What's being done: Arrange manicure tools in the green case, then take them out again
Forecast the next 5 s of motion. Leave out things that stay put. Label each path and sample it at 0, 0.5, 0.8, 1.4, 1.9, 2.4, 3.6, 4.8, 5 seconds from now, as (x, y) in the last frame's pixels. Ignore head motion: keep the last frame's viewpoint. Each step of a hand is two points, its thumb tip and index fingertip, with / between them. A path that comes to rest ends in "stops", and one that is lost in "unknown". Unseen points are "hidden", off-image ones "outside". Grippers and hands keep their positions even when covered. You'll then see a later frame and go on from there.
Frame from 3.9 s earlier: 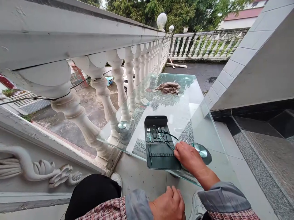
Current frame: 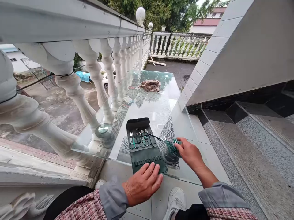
right hand: (176, 143)/(176, 140) (174, 145)/(173, 146) (172, 145)/(172, 150) (184, 144)/(185, 150) (182, 147)/(184, 154) (183, 148)/(184, 154) (178, 154)/(186, 158) (159, 140)/(159, 142) (156, 137)/(156, 137)

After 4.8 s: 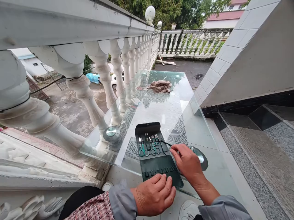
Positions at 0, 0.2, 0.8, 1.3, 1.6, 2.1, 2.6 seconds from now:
nail clipper with long dark lever: (158, 140) (158, 140) (159, 141) (165, 146) (174, 140) (194, 130) (192, 131)
left hand: (169, 200)/(175, 190) (169, 201)/(175, 190) (167, 200)/(174, 190) (168, 199)/(175, 190) (168, 200)/(175, 190) (176, 194)/(177, 183) (175, 194)/(179, 183)
right hand: (172, 149)/(171, 151) (169, 145)/(169, 144) (168, 147)/(166, 146) (175, 152)/(170, 153) (184, 144)/(180, 143) (201, 135)/(197, 135) (191, 134)/(190, 132)

